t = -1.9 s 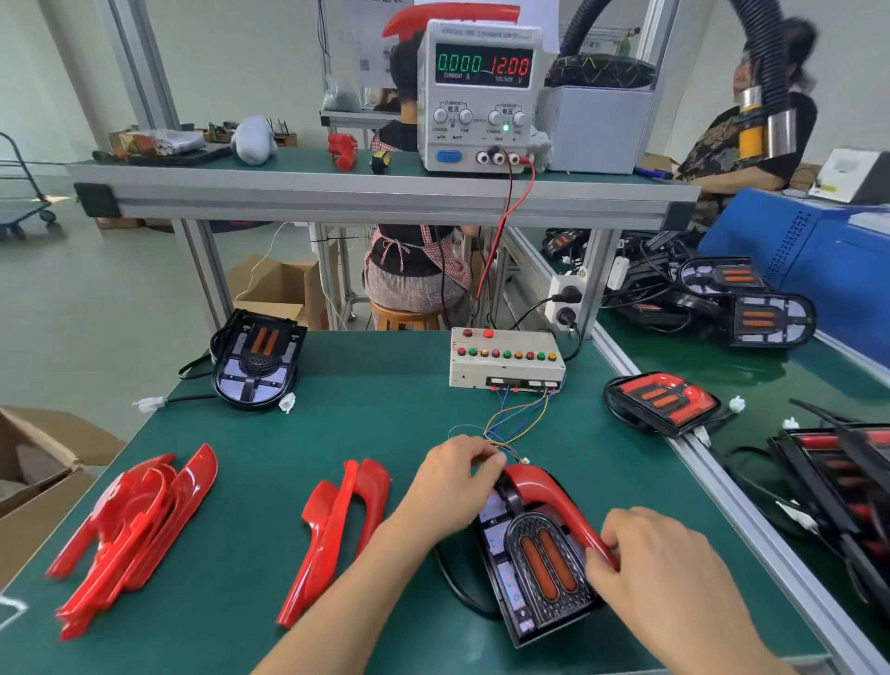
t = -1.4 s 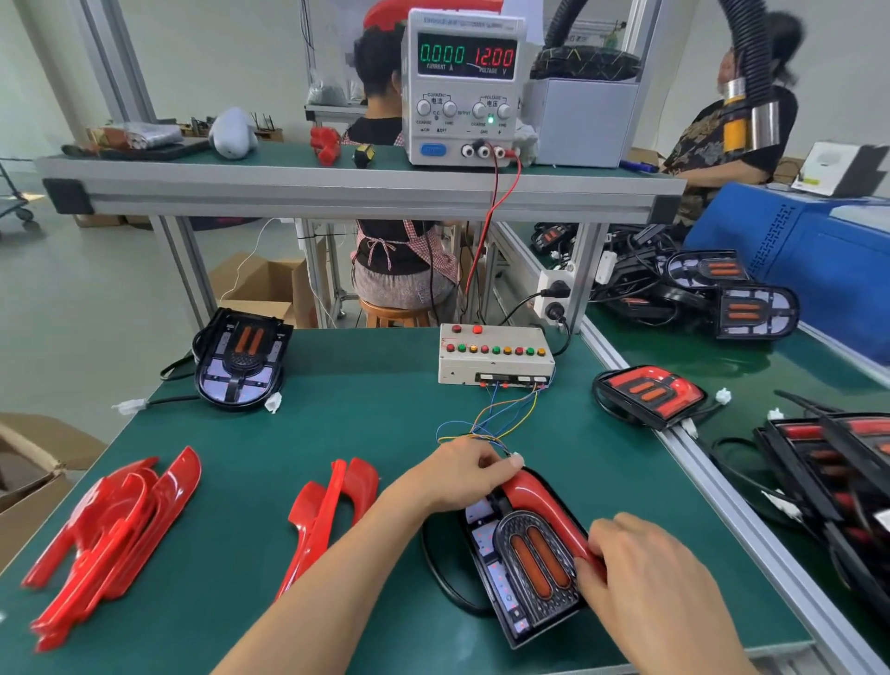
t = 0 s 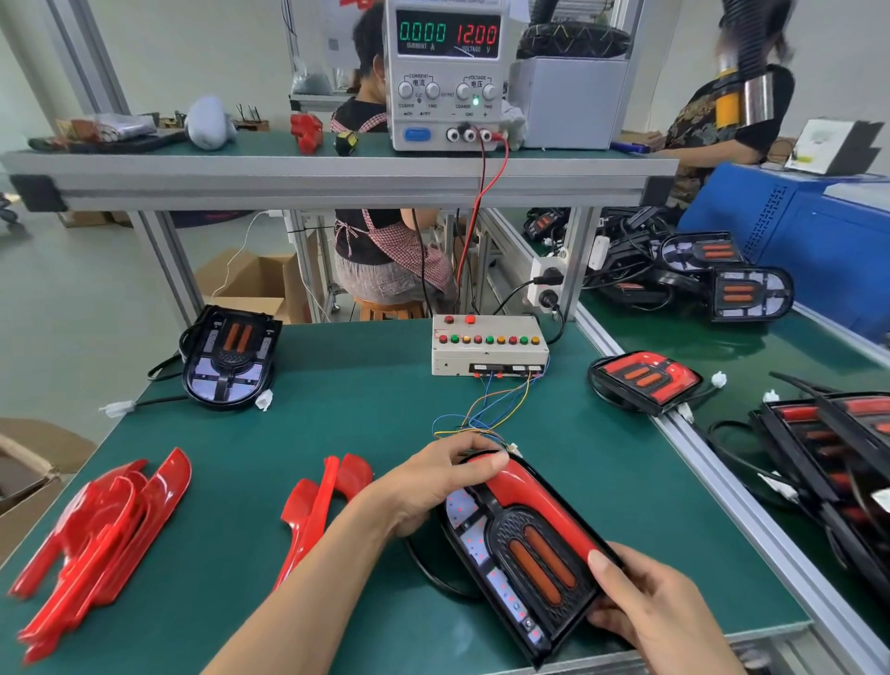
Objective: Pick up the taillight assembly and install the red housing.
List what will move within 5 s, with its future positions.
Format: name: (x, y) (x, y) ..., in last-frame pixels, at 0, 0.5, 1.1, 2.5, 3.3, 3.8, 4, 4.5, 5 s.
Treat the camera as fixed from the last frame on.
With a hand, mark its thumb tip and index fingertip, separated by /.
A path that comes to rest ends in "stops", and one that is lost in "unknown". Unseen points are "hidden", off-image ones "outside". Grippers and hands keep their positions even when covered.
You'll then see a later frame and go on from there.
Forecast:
black taillight assembly with cable: (528, 554) (526, 555) (525, 553) (524, 529) (520, 529) (519, 537) stops
curved red housing piece: (548, 508) (546, 510) (545, 506) (530, 469) (545, 486) (539, 491) stops
left hand: (512, 459)/(505, 461) (507, 476)/(504, 475) (503, 478)/(502, 467) (522, 452)/(523, 445) (500, 462)/(502, 444) (500, 467)/(501, 449) (498, 464)/(503, 445) stops
right hand: (582, 567)/(569, 560) (589, 569)/(570, 544) (590, 567)/(572, 528) (534, 457)/(517, 470) (581, 508)/(552, 501) (565, 518)/(557, 535) (576, 522)/(558, 537) (562, 540)/(541, 509) (570, 535)/(543, 513)

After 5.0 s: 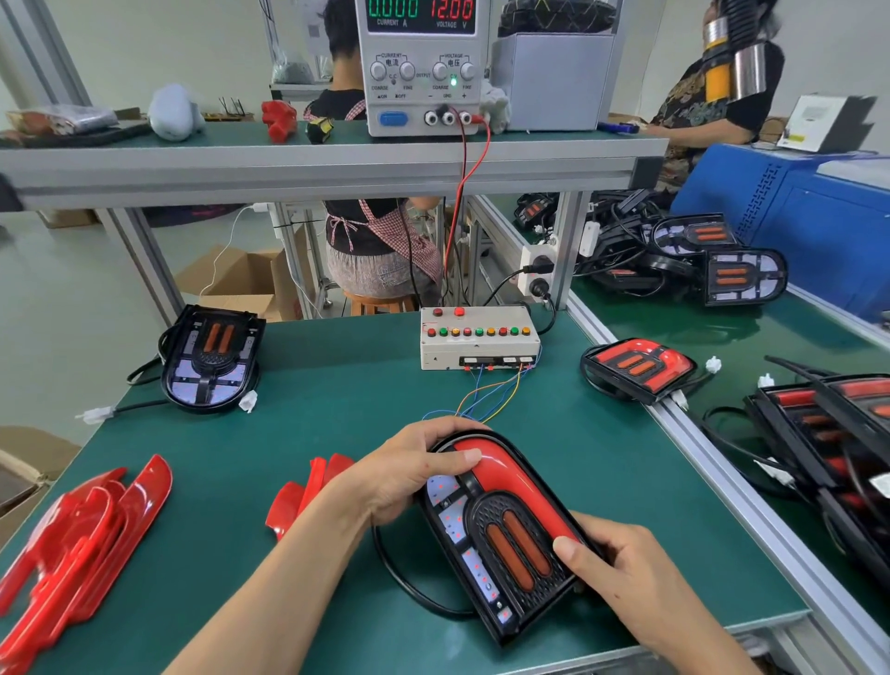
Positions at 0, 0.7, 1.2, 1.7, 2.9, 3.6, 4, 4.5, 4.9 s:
black taillight assembly with cable: (505, 536) (505, 538) (511, 536) (516, 531) (519, 543) (518, 544) (520, 547) (519, 545) (509, 537)
curved red housing piece: (530, 491) (531, 494) (535, 489) (537, 483) (554, 468) (536, 489) (537, 490) (539, 496) (531, 491)
left hand: (483, 461)/(490, 437) (478, 459)/(488, 439) (483, 451)/(488, 435) (485, 451)/(492, 434) (474, 435)/(495, 443) (472, 426)/(498, 441) (494, 455)/(493, 445) (502, 464)/(493, 443) (496, 457)/(486, 435)
right hand: (561, 534)/(534, 511) (552, 557)/(559, 506) (573, 531)/(592, 535) (569, 521)/(596, 523) (571, 508)/(578, 508) (560, 520)/(571, 497) (573, 535)/(570, 498) (591, 529)/(581, 487) (569, 531)/(552, 543)

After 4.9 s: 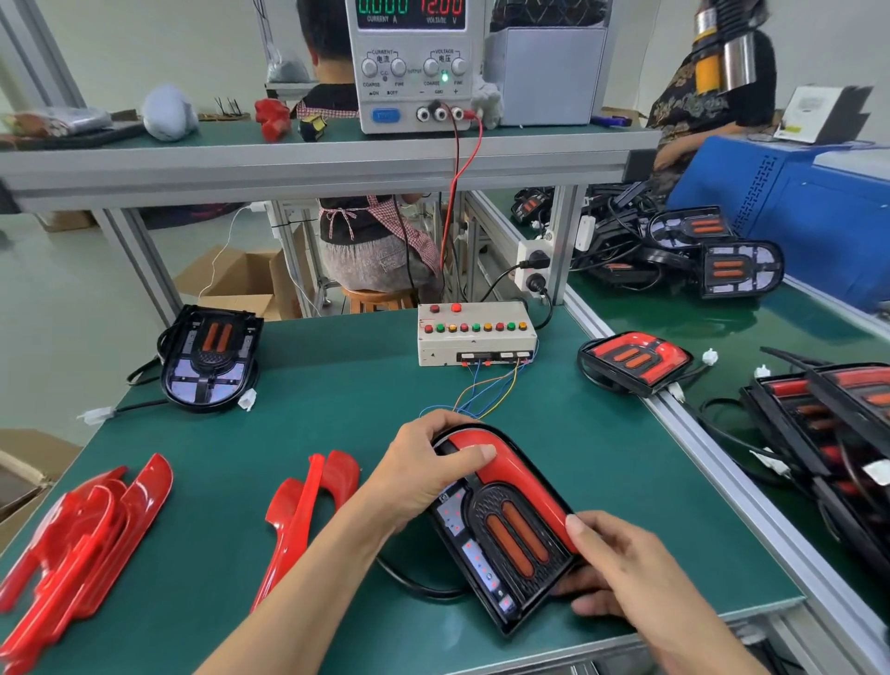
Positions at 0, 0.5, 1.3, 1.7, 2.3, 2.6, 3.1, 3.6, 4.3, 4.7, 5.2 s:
curved red housing piece: (527, 483) (525, 485) (527, 484) (525, 484) (527, 486) (529, 486) (531, 484) (523, 468) (513, 471) stops
left hand: (492, 450)/(482, 429) (492, 422)/(485, 435) (501, 433)/(489, 445) (484, 434)/(491, 446) (486, 439)/(495, 447) (489, 447)/(497, 448) (497, 440)/(507, 443) (501, 447)/(502, 444) (502, 436)/(507, 444) (498, 436)/(505, 441) (495, 424)/(502, 430)
right hand: (565, 522)/(549, 534) (560, 530)/(547, 536) (566, 537)/(550, 534) (569, 537)/(550, 533) (571, 541)/(553, 534) (571, 547)/(556, 536) (539, 475)/(534, 452) (506, 456)/(505, 461) (510, 441)/(500, 453) (503, 439)/(498, 454) (509, 447)/(494, 450)

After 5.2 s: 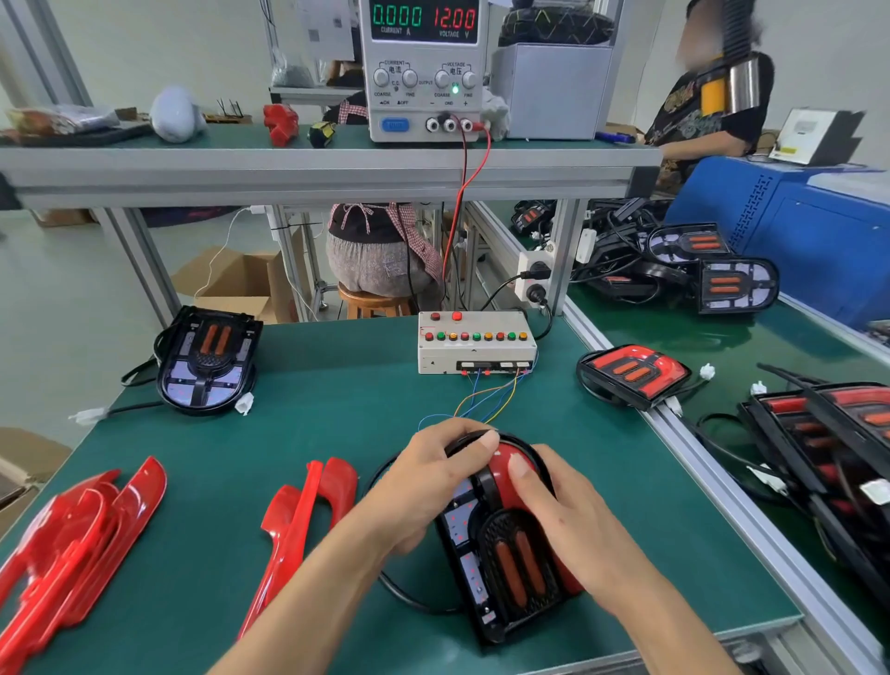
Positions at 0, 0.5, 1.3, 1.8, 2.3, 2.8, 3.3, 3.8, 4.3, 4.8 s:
black taillight assembly with cable: (509, 543) (509, 548) (504, 535) (520, 521) (519, 523) stops
curved red housing piece: (517, 482) (526, 483) (529, 488) (545, 481) (543, 482) (541, 483) stops
curved red housing piece: (121, 534) (121, 534) (121, 534) (121, 534) (121, 534) (142, 522) (161, 511) (405, 466) (464, 486) (470, 497)
left hand: (499, 436)/(505, 441) (506, 471)/(496, 442) (505, 469)/(492, 441) (322, 461)/(327, 463) unknown
right hand: (513, 459)/(496, 462) (510, 482)/(496, 465) (538, 532)/(519, 511) (555, 527)/(555, 538) unknown

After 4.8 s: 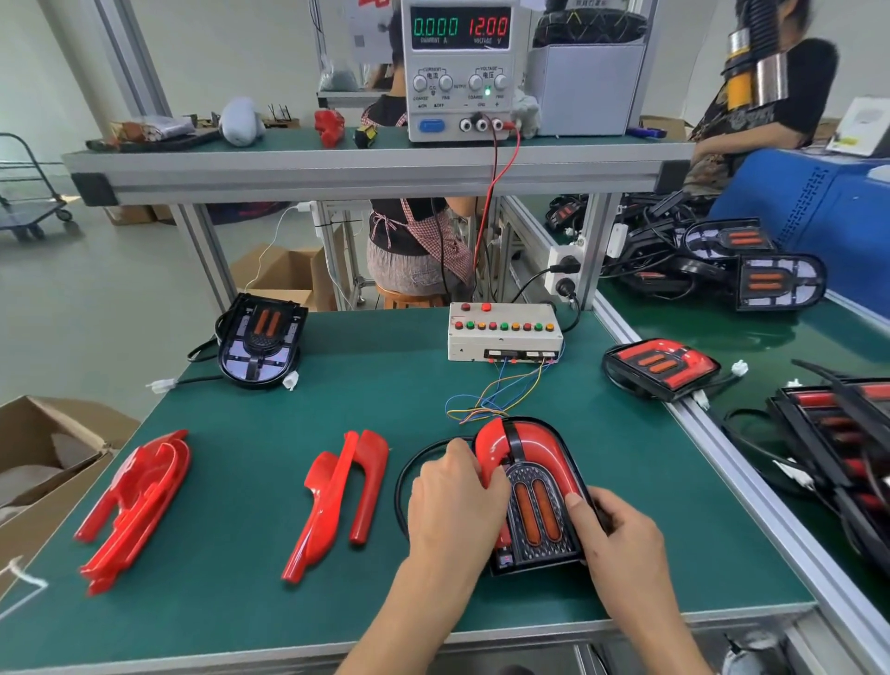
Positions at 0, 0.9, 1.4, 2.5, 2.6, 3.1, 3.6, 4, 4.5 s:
black taillight assembly with cable: (530, 497) (539, 476) (505, 432) (500, 439) (499, 439) (504, 441) (494, 443) stops
curved red housing piece: (552, 458) (566, 435) (524, 397) (519, 400) (519, 401) (524, 403) (513, 405) stops
curved red housing piece: (489, 466) (502, 462) (463, 432) (458, 443) (458, 443) (463, 446) (450, 452) stops
left hand: (494, 463)/(474, 478) (535, 472)/(527, 472) (513, 454)/(502, 448) (454, 410)/(470, 404) (456, 413)/(470, 404) (453, 416)/(470, 409) (443, 396)/(462, 405) (448, 398)/(462, 400) (436, 395)/(459, 396)
right hand: (568, 496)/(556, 500) (591, 472)/(586, 460) (504, 486)/(491, 495) (493, 502)/(488, 500) (492, 503)/(488, 498) (493, 507)/(493, 506) (490, 509)/(489, 505) (492, 506)/(491, 502) (494, 498)/(485, 505)

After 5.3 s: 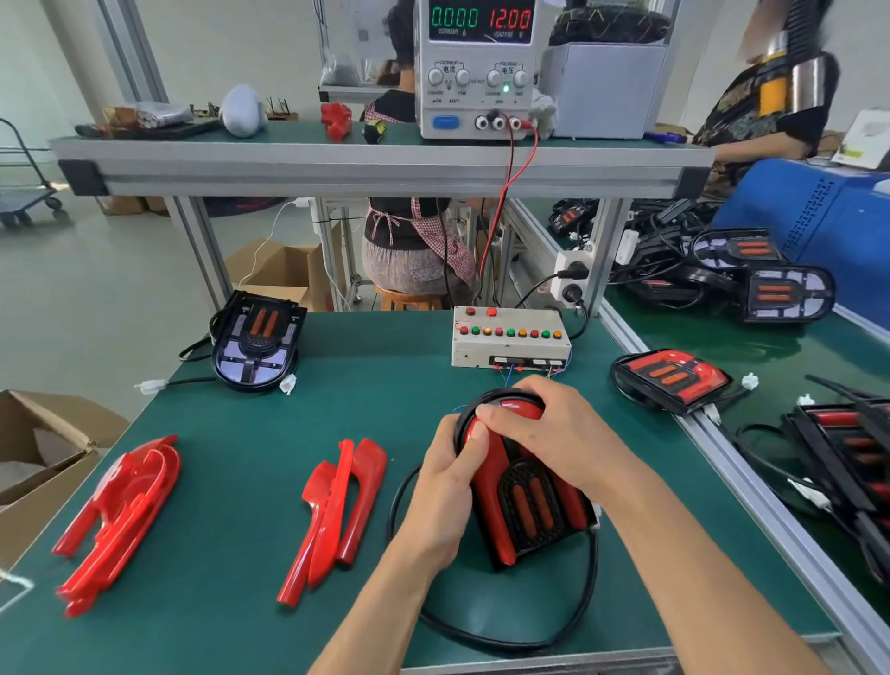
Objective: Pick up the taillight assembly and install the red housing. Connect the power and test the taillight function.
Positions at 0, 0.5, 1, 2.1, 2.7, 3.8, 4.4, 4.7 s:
black taillight assembly with cable: (526, 480) (536, 477) (539, 476) (554, 474) (614, 484) (628, 477) stops
curved red housing piece: (567, 494) (578, 494) (580, 493) (591, 478) (660, 486) (674, 474) stops
curved red housing piece: (487, 484) (499, 479) (504, 478) (518, 462) (584, 455) (601, 458) stops
colored test wires with white connector: (517, 374) (517, 374) (517, 374) (517, 374) (517, 374) (529, 388) (540, 404) (555, 397)
left hand: (490, 419)/(496, 412) (501, 414)/(509, 412) (505, 410)/(512, 407) (525, 481)/(521, 445) (546, 490)/(539, 443) (504, 422)/(516, 415) (504, 430)/(516, 420) (517, 415)/(520, 405)
right hand: (478, 408)/(497, 410) (499, 405)/(510, 406) (502, 400)/(512, 401) (522, 426)/(537, 392) (608, 432)/(617, 422) (688, 505)/(689, 519) (583, 541)/(588, 510) (552, 406)/(550, 398)

